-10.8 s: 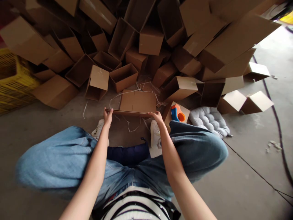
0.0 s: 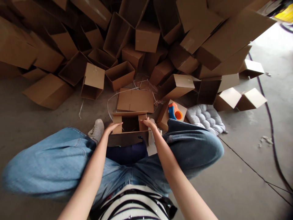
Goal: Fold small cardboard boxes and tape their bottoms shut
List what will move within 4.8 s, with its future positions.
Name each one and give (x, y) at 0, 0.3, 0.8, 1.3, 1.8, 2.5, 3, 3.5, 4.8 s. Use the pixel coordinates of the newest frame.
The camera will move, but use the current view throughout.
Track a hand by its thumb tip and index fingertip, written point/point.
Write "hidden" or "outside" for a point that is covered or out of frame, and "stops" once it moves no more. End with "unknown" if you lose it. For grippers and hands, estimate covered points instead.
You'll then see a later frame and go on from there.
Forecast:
small brown cardboard box: (130, 128) (130, 128) (129, 126) (130, 121) stops
left hand: (122, 123)/(120, 124) (122, 123)/(120, 123) (122, 123)/(120, 123) (122, 121)/(117, 123) (121, 120)/(116, 118) (121, 120)/(117, 118) (121, 120)/(117, 118) (121, 120)/(117, 119) (116, 118)/(114, 121)
right hand: (141, 120)/(146, 119) (141, 120)/(146, 119) (133, 119)/(140, 116) (126, 131)/(127, 131) (119, 130)/(128, 128) (118, 130)/(127, 128) (118, 130)/(127, 128) stops

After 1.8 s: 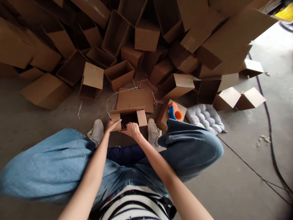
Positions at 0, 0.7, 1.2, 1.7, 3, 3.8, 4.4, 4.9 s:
left hand: (121, 120)/(116, 119) (121, 120)/(117, 119) (121, 120)/(117, 119) (121, 120)/(117, 119) (115, 118)/(113, 121) (126, 122)/(125, 127) stops

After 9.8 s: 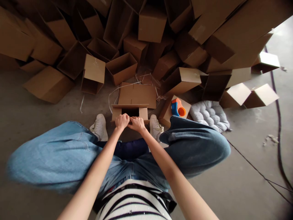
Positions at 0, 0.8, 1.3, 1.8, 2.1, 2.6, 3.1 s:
left hand: (126, 115)/(126, 118) (127, 113)/(126, 117) (127, 112)/(127, 115) (127, 111)/(126, 113) (127, 111)/(126, 113) (126, 113)/(126, 112) (127, 115)/(126, 111)
right hand: (126, 123)/(130, 121) (126, 122)/(130, 120) (126, 120)/(130, 118) (126, 118)/(130, 118) (125, 119)/(130, 118) (126, 118)/(131, 118) (137, 114)/(136, 111)

